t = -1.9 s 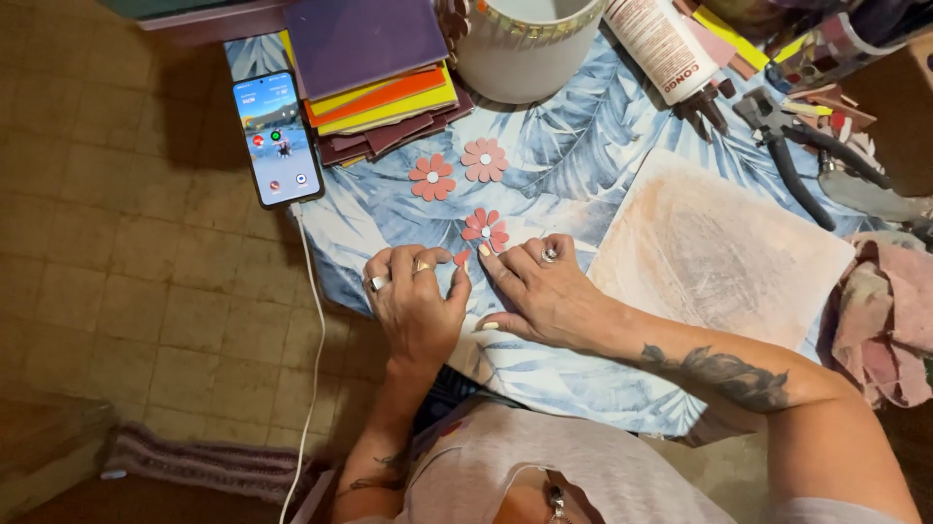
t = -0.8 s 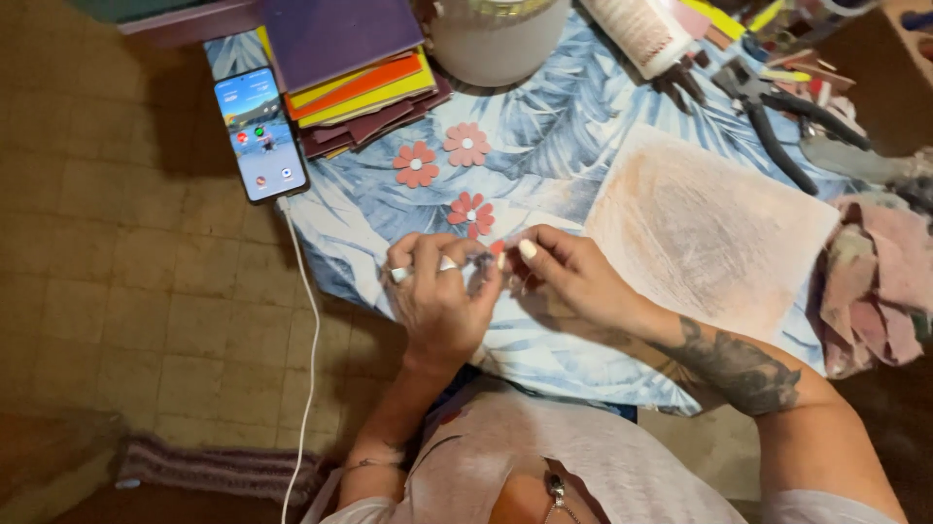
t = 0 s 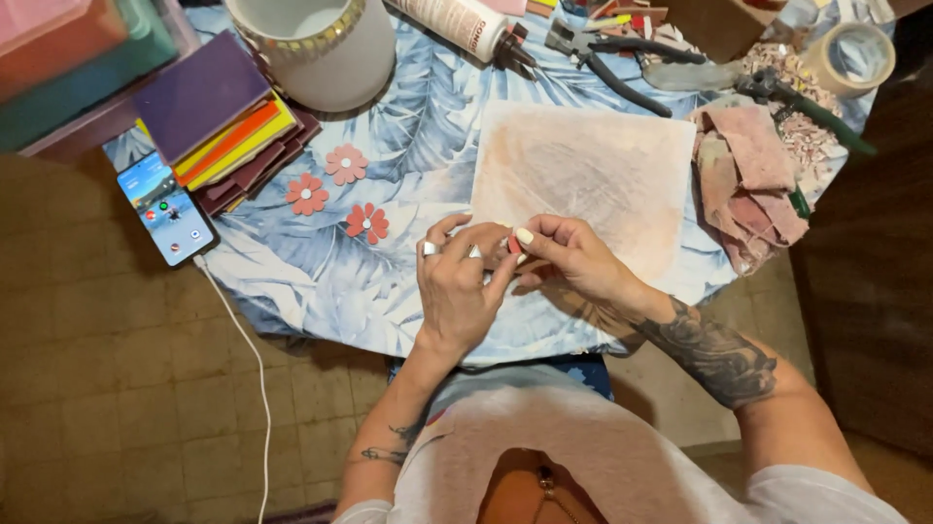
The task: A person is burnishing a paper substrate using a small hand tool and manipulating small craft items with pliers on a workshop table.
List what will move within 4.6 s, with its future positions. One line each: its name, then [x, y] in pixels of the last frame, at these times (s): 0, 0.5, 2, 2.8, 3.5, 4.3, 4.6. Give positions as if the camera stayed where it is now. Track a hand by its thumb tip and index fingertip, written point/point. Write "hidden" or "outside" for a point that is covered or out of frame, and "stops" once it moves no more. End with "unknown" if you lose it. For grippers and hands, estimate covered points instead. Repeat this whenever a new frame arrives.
small red petal-shaped tile piece: [513, 245] hidden hidden hidden hidden [556, 249] [550, 259]
left hand: [517, 250]/[496, 264] [555, 329]/[551, 276] [561, 371]/[551, 278] [559, 368]/[550, 279] [558, 365]/[547, 279] [526, 283]/[527, 244] [543, 264]/[543, 252]
right hand: [514, 236]/[514, 247] [569, 247]/[586, 244] [596, 276]/[609, 278] [544, 249]/[554, 254] [488, 223]/[498, 229] [565, 248]/[562, 266] [557, 253]/[559, 271]

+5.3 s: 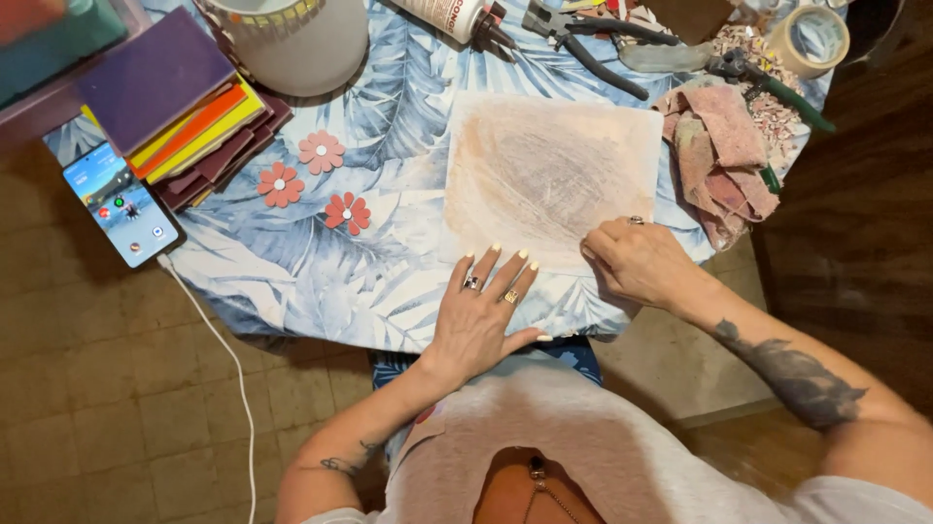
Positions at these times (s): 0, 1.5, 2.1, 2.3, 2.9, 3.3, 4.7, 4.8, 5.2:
left hand: [545, 330]/[533, 268] [547, 352]/[535, 272] [549, 353]/[534, 272] [549, 356]/[533, 272] [551, 356]/[534, 272] [547, 322]/[536, 262] [527, 323]/[505, 265] [533, 330]/[506, 272] [539, 341]/[517, 271]
right hand: [589, 254]/[598, 254] [475, 204]/[483, 201] [488, 207]/[493, 208] [499, 218]/[505, 220] [494, 213]/[505, 217] [600, 208]/[601, 218] [506, 234]/[517, 232] [478, 236]/[491, 233] [579, 262]/[593, 263]

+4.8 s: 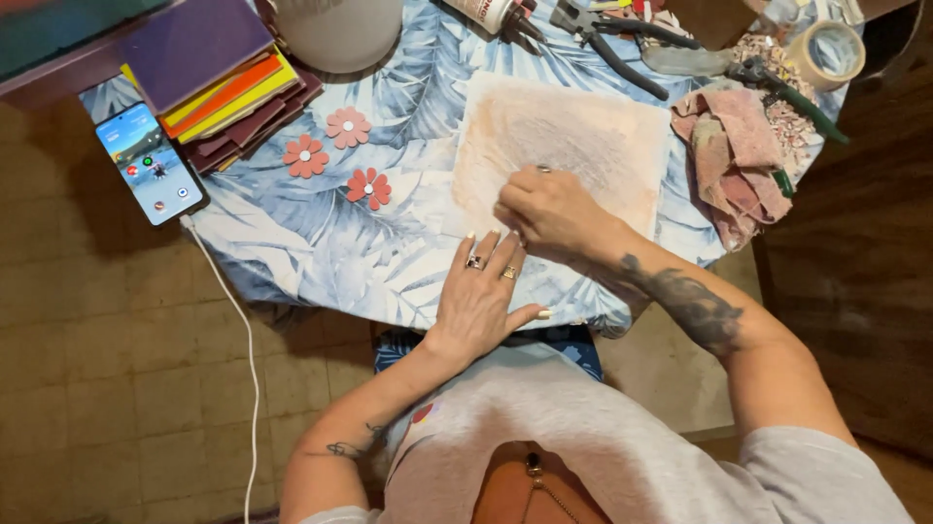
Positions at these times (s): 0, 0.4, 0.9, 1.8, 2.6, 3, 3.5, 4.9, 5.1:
left hand: [545, 309]/[522, 249] [550, 320]/[534, 249] [551, 326]/[536, 250] [546, 332]/[536, 250] [552, 339]/[537, 249] [547, 333]/[535, 251] stops
right hand: [498, 212]/[511, 211] [595, 246]/[608, 248] [590, 254]/[606, 251] [478, 210]/[491, 209] [549, 242]/[559, 238] [468, 206]/[482, 205] [516, 218]/[526, 223] [492, 206]/[497, 207] [606, 244]/[612, 246]

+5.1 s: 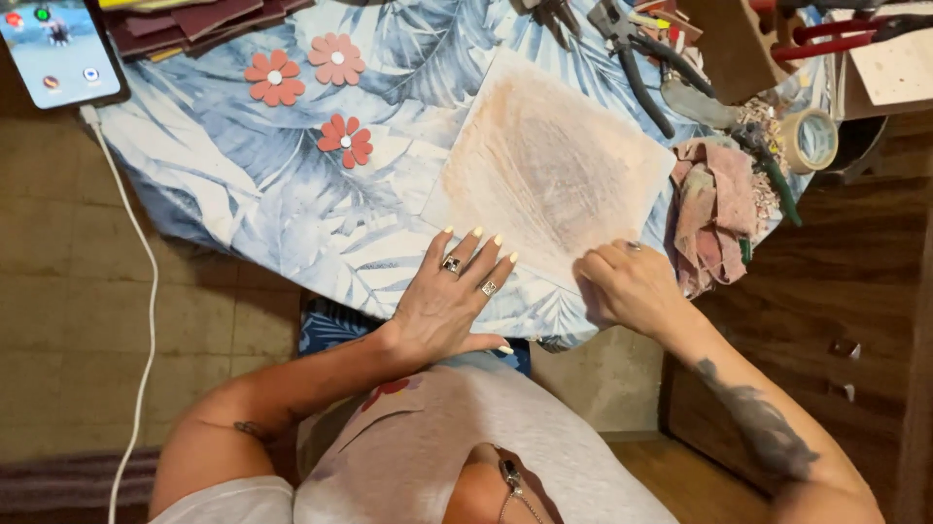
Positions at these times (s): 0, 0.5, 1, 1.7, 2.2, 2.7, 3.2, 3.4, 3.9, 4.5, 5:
left hand: [506, 346]/[511, 259] [511, 272]/[529, 235] [512, 271]/[537, 242] [517, 269]/[538, 236] [520, 265]/[533, 255] [526, 277]/[531, 253] [507, 320]/[506, 259] [513, 332]/[506, 259] [509, 339]/[504, 258] [507, 340]/[506, 260] [508, 262]/[525, 237]
right hand: [584, 274]/[589, 278] [543, 254]/[523, 263] [546, 253]/[525, 263] [547, 251]/[526, 264] [545, 255]/[527, 267] [535, 255]/[522, 270] [556, 262]/[570, 265] [504, 234]/[515, 236] [550, 270]/[561, 271] [589, 286]/[587, 278] [523, 252]/[525, 266]

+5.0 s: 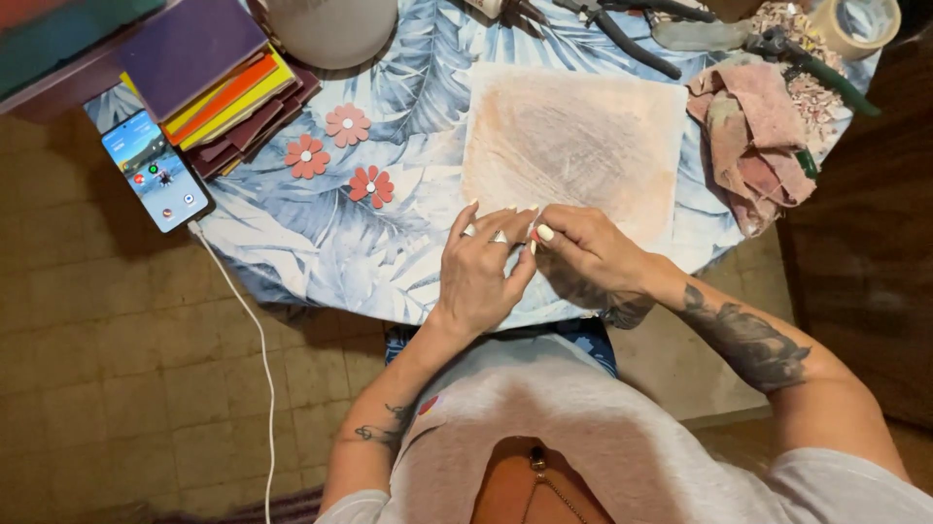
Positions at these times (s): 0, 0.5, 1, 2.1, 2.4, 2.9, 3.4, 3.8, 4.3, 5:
left hand: [525, 247]/[532, 220] [531, 249]/[534, 230] [534, 287]/[526, 238] [547, 318]/[522, 244] [544, 316]/[519, 242] [546, 317]/[520, 243] [542, 317]/[521, 246] [531, 249]/[525, 218] [535, 240]/[537, 228] [537, 250]/[537, 232]
right hand: [534, 234]/[544, 246] [534, 231]/[546, 251] [579, 238]/[597, 235] [491, 190]/[503, 190] [533, 230]/[546, 227] [474, 160]/[487, 163] [666, 219]/[665, 223] [545, 227]/[554, 237] [547, 230]/[556, 248] [556, 240]/[568, 243]

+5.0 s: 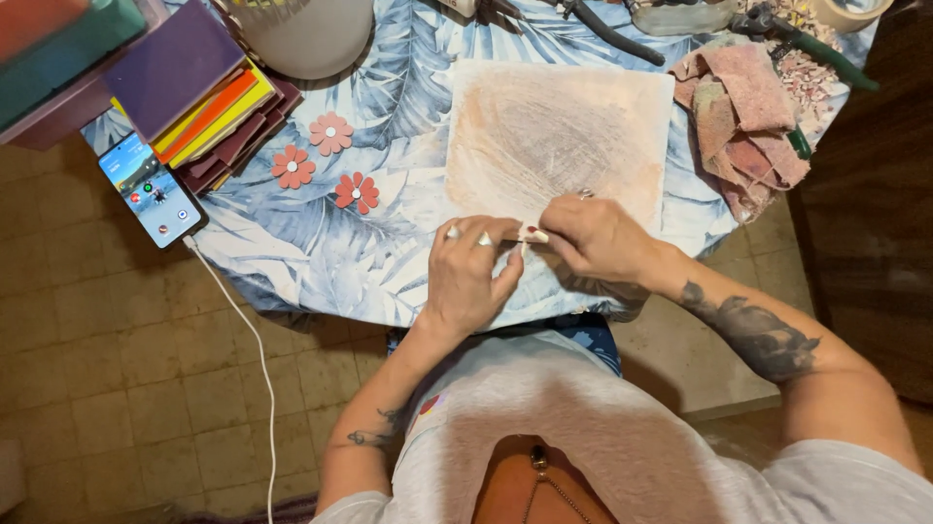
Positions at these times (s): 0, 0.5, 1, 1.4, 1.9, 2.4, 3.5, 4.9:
left hand: [519, 249]/[517, 231] [524, 294]/[503, 247] [523, 301]/[505, 245] [521, 290]/[507, 244] [548, 247]/[546, 226] [544, 258]/[534, 233] [535, 313]/[515, 243] [526, 246]/[525, 222]
right hand: [539, 238]/[552, 240] [476, 212]/[487, 212] [464, 189]/[478, 189] [665, 192]/[655, 196] [558, 232]/[568, 247] [550, 237]/[559, 247] [572, 240]/[585, 231] [525, 225]/[543, 247]

